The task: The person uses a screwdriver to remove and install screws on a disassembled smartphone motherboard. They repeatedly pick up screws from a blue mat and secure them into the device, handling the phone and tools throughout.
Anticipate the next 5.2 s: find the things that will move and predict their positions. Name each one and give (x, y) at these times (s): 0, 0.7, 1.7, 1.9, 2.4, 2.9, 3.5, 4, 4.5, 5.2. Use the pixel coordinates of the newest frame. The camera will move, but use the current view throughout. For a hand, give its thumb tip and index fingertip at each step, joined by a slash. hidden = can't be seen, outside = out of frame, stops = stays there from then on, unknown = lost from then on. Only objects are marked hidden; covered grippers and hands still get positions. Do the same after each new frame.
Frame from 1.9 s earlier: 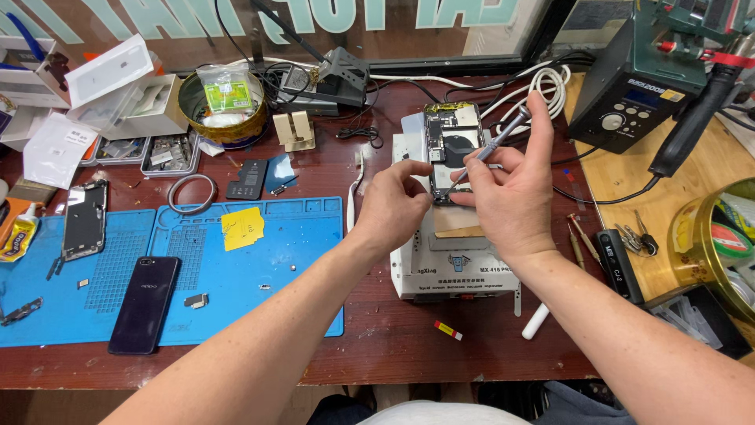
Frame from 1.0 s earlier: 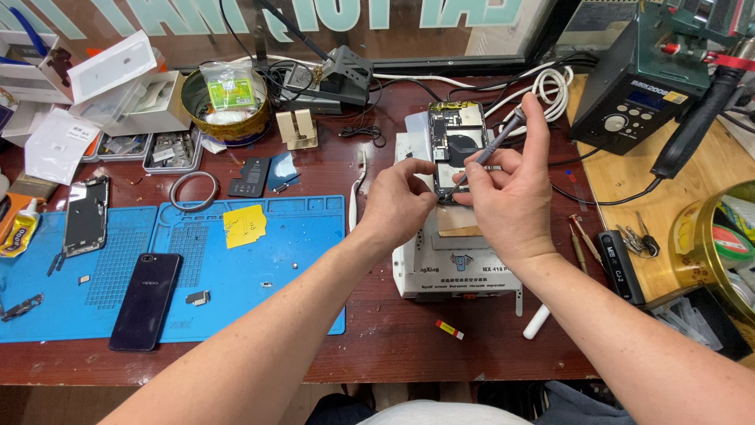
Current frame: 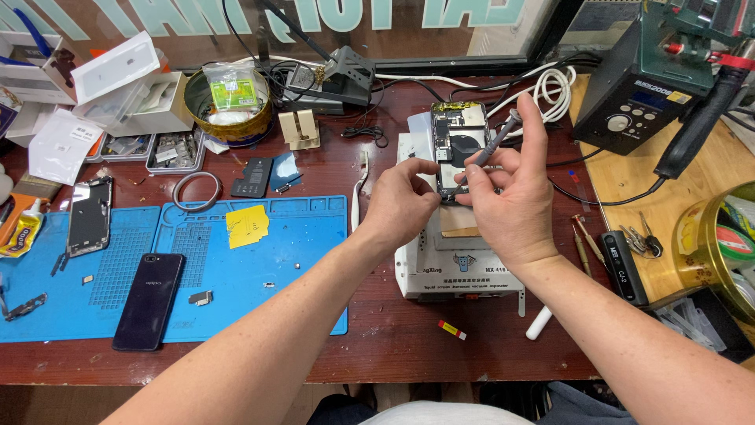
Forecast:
grey precision screwdriver: (490, 149) (488, 150) (481, 158) (479, 159) (480, 159) (505, 146) (500, 149) stops
left hand: (432, 198)/(435, 171) (434, 196)/(437, 170) (441, 196)/(443, 171) (439, 197)/(443, 171) (440, 198)/(443, 172) (444, 197)/(438, 180) (445, 197)/(441, 192) (445, 197)/(441, 194) (448, 198)/(442, 194) (445, 203)/(446, 185)
right hand: (474, 169)/(526, 97) (471, 171)/(523, 100) (470, 180)/(511, 111) (468, 182)/(508, 112) (468, 183)/(507, 113) (489, 155)/(557, 101) (482, 157)/(547, 102) (483, 158)/(546, 102) (482, 157)/(545, 101) (482, 163)/(541, 97)

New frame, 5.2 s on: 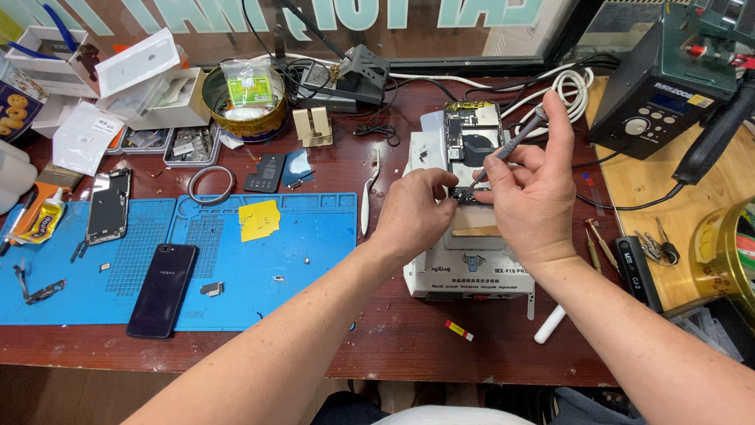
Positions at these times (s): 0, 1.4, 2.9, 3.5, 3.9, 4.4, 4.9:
grey precision screwdriver: (506, 149) (465, 167) (459, 170) (456, 169) (540, 152) (585, 192) (571, 187)
left hand: (452, 201)/(454, 183) (454, 207)/(458, 187) (449, 213)/(450, 201) (449, 214)/(450, 201) (450, 214)/(448, 184) (459, 213)/(468, 200) (458, 211)/(471, 201)
right hand: (490, 162)/(552, 96) (471, 154)/(470, 117) (459, 168)/(461, 140) (466, 169)/(452, 149) (546, 142)/(552, 148) (618, 151)/(598, 170) (579, 177)/(574, 177)

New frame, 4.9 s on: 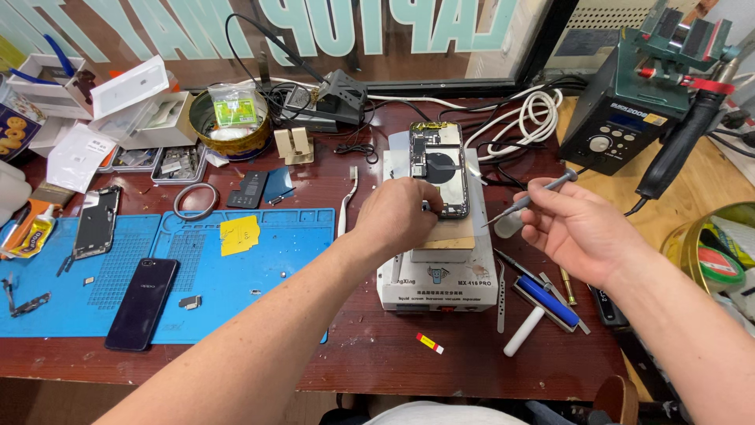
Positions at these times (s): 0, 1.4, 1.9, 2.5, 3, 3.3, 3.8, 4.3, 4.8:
grey precision screwdriver: (533, 196) (535, 171) (555, 182) (566, 179) (559, 173) (554, 154) (508, 135) (501, 138) (500, 145)
left hand: (426, 219)/(440, 210) (303, 280)/(303, 279) (339, 228)/(336, 227) (401, 176)/(402, 162) (427, 169)/(413, 147) (431, 171)/(422, 156) (432, 180)/(436, 169) (426, 182)/(431, 175) (426, 185)/(431, 181)
right hand: (539, 187)/(536, 187) (549, 154)/(542, 158) (559, 172)/(559, 170) (564, 173)/(575, 162) (559, 172)/(594, 146) (551, 150)/(601, 115) (500, 135)/(568, 92) (489, 141)/(557, 94) (487, 146)/(554, 97)

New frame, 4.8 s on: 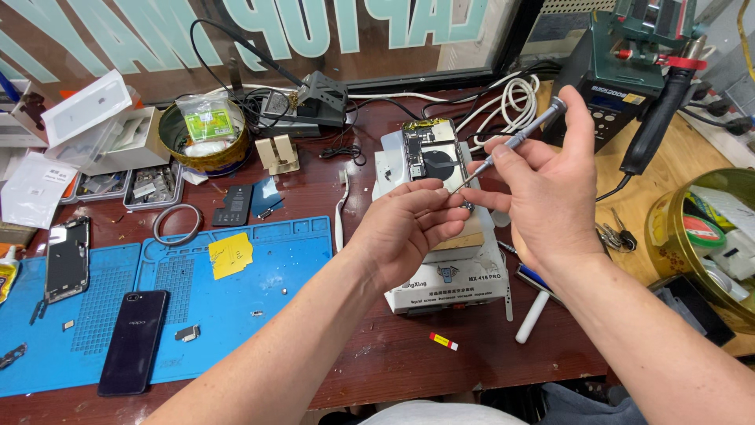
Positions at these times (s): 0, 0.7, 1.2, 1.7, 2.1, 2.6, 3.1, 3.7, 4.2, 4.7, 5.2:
grey precision screwdriver: (512, 143) (531, 147) (523, 158) (520, 161) (519, 160) (520, 159) (518, 159) (508, 159) (518, 158) (522, 156) (535, 165)
left hand: (437, 189)/(441, 184) (452, 211)/(440, 196) (463, 216)/(461, 206) (465, 219)/(465, 205) (465, 219)/(464, 205) (465, 221)/(464, 197) (463, 221)/(468, 196) (465, 220)/(468, 197) (466, 219)/(469, 195) stops
right hand: (500, 146)/(563, 90) (518, 153)/(584, 102) (509, 169)/(571, 105) (509, 172)/(567, 108) (507, 174)/(563, 110) (507, 170)/(565, 106) (505, 173)/(560, 108) (494, 178)/(539, 109) (506, 173)/(563, 106) (513, 165)/(550, 118) (525, 170)/(544, 147)

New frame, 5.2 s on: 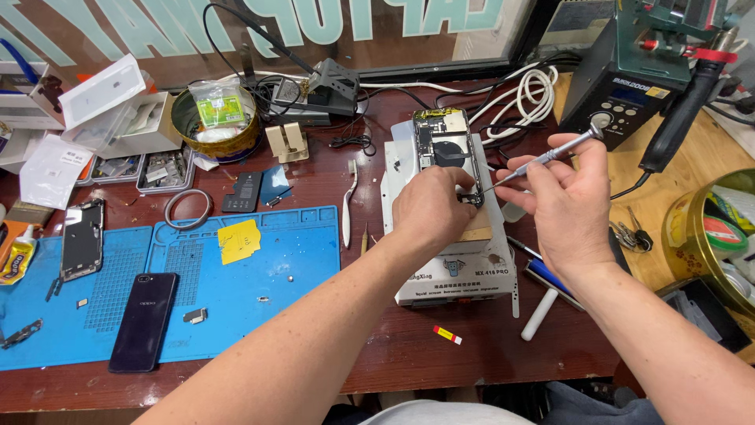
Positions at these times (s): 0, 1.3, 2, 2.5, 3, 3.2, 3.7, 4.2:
grey precision screwdriver: (543, 159) (544, 164) (535, 169) (533, 169) (531, 169) (527, 170) (514, 168) (490, 165)
right hand: (532, 165)/(552, 141) (514, 174)/(515, 164) (504, 180)/(508, 170) (504, 182)/(508, 171) (503, 183)/(505, 172) (499, 183)/(503, 173) (491, 186)/(493, 176) (479, 186)/(482, 171)

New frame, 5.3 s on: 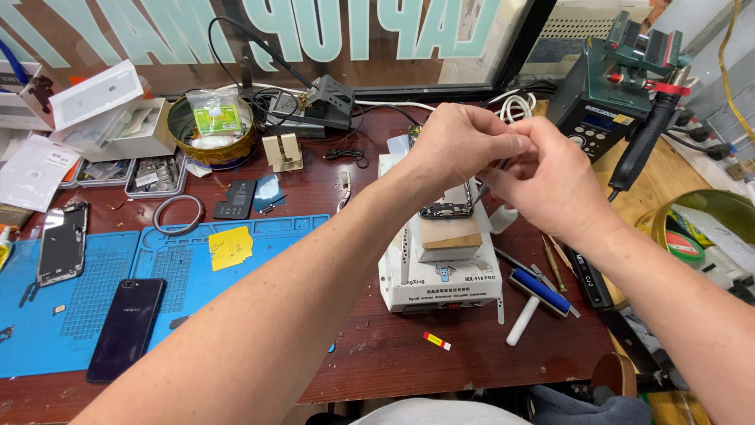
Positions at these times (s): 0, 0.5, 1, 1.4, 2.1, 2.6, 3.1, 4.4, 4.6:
grey precision screwdriver: (495, 174) (489, 172) (489, 174) (490, 172) (485, 174) (488, 175) (589, 200) (503, 196) (502, 195)
left hand: (524, 143)/(516, 149) (445, 223)/(444, 204) (446, 224)/(444, 206) (445, 222)/(446, 204) (444, 223)/(445, 204) (446, 223)/(448, 204) (441, 213)/(434, 195) (414, 201)/(413, 203) (414, 202)/(413, 203)
right hand: (483, 175)/(501, 147) (476, 173)/(500, 161) (475, 185)/(483, 161) (478, 181)/(472, 166) (474, 177)/(484, 163) (480, 175)/(470, 155) (597, 178)/(604, 141) (474, 200)/(473, 198) (477, 200)/(476, 198)

